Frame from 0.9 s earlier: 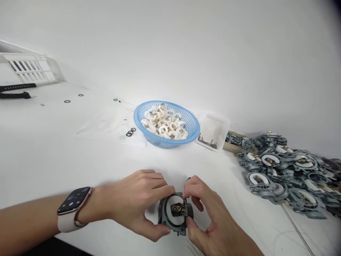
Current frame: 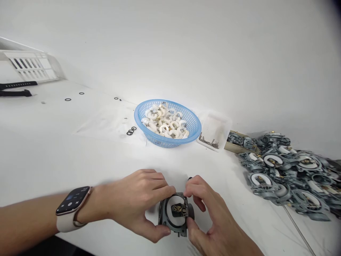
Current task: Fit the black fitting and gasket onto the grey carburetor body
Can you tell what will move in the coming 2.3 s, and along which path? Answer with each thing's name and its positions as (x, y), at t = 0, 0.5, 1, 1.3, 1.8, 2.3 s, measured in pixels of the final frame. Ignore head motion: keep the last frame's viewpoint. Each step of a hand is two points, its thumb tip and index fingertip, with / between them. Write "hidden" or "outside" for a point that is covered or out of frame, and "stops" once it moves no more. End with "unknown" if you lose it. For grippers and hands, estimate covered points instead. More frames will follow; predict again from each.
grey carburetor body with white float: (176, 213) (175, 214) (176, 214) (176, 214) (176, 214) (176, 200)
left hand: (166, 229)/(173, 201) (167, 230)/(174, 201) (166, 230)/(175, 201) (167, 230)/(171, 203) (166, 228)/(173, 202) (164, 219)/(174, 189)
right hand: (197, 222)/(185, 201) (196, 223)/(184, 202) (194, 223)/(182, 200) (197, 228)/(181, 204) (195, 225)/(180, 202) (197, 185)/(192, 184)

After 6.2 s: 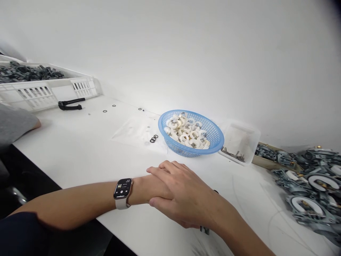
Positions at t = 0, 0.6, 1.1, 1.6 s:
right hand: (154, 197)/(149, 174) (157, 198)/(150, 182) (190, 196)/(168, 168) (228, 209)/(211, 202)

